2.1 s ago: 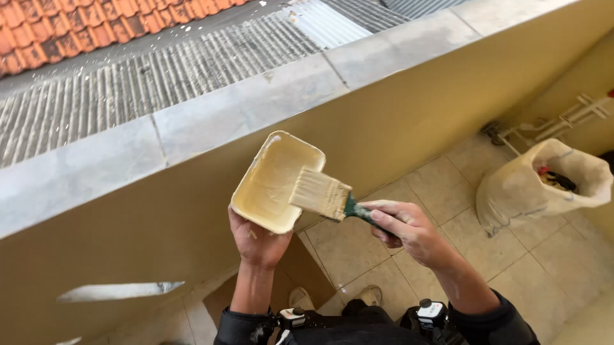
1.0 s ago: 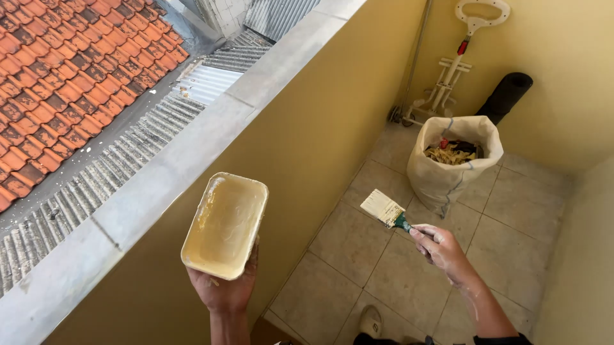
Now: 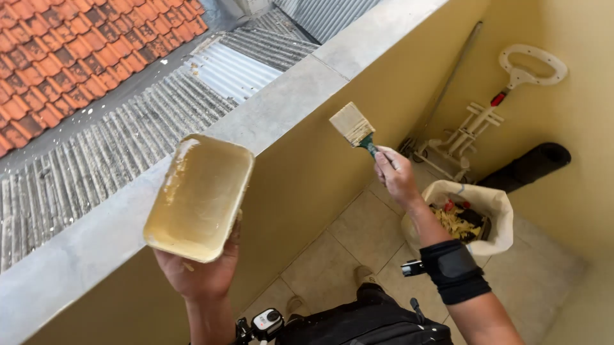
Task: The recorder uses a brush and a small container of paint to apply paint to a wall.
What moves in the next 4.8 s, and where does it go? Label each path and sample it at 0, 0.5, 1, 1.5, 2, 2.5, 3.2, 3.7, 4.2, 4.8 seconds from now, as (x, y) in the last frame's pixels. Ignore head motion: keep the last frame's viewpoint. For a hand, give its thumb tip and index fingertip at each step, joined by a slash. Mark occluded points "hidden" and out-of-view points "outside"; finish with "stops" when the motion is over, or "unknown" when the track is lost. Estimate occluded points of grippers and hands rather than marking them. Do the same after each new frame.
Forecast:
small rectangular paint container: (200, 197) (196, 231) (226, 240) (241, 218) (225, 238) (221, 228) (214, 224) (214, 222) (198, 257) (174, 304)
green-handled paintbrush: (364, 140) (356, 161) (341, 136) (346, 134) (352, 149) (360, 156) (360, 138) (350, 163) (338, 176) (338, 154)
left hand: (156, 226)/(182, 193) (194, 281)/(180, 245) (213, 290)/(212, 252) (237, 269)/(220, 229) (216, 289)/(211, 249) (203, 276)/(198, 236) (192, 267)/(194, 227) (199, 269)/(194, 229) (176, 314)/(177, 265) outside/(152, 315)
right hand: (379, 157)/(371, 152) (363, 163)/(366, 173) (357, 145)/(352, 145) (359, 142)/(358, 154) (361, 149)/(360, 158) (366, 155)/(366, 162) (370, 142)/(373, 154) (357, 164)/(363, 174) (347, 177)/(348, 185) (349, 161)/(341, 166)

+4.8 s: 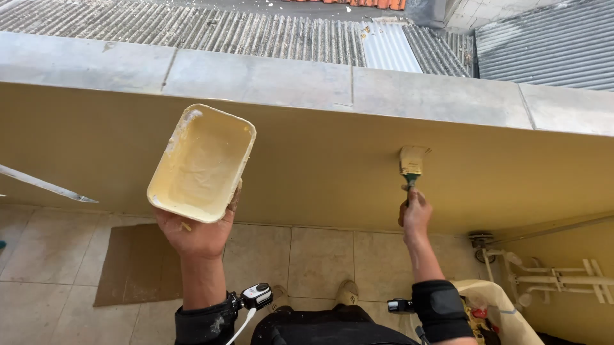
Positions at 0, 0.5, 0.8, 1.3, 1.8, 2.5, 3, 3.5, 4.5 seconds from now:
small rectangular paint container: (202, 163) (166, 175) (129, 198) (183, 211) (193, 225) (191, 221) (186, 215) (172, 217) (190, 257)
green-handled paintbrush: (412, 176) (385, 160) (348, 177) (298, 166) (204, 236) (213, 225) (244, 222) (254, 215) (230, 195)
left hand: (152, 190)/(183, 156) (118, 209)/(146, 177) (81, 234)/(105, 197) (125, 230)/(156, 202) (150, 239)/(172, 214) (149, 243)/(168, 215) (147, 241)/(172, 216) (139, 251)/(158, 223) (184, 291)/(182, 270)
right hand: (416, 189)/(404, 188) (383, 178)/(373, 177) (352, 188)/(343, 190) (317, 180)/(311, 174) (225, 234)/(215, 227) (238, 229)/(222, 220) (271, 227)/(253, 217) (273, 211)/(266, 213) (234, 197)/(233, 200)

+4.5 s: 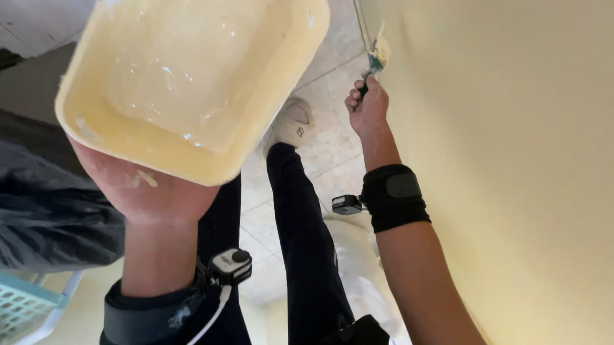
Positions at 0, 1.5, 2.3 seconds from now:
small rectangular paint container: (192, 77) (221, 73) (196, 113)
green-handled paintbrush: (375, 62) (366, 52) (522, 200)
left hand: (73, 125)/(138, 75) (107, 87)/(161, 67) (93, 129)/(157, 86)
right hand: (374, 72)/(366, 73) (370, 56)/(360, 62) (497, 206)/(480, 195)

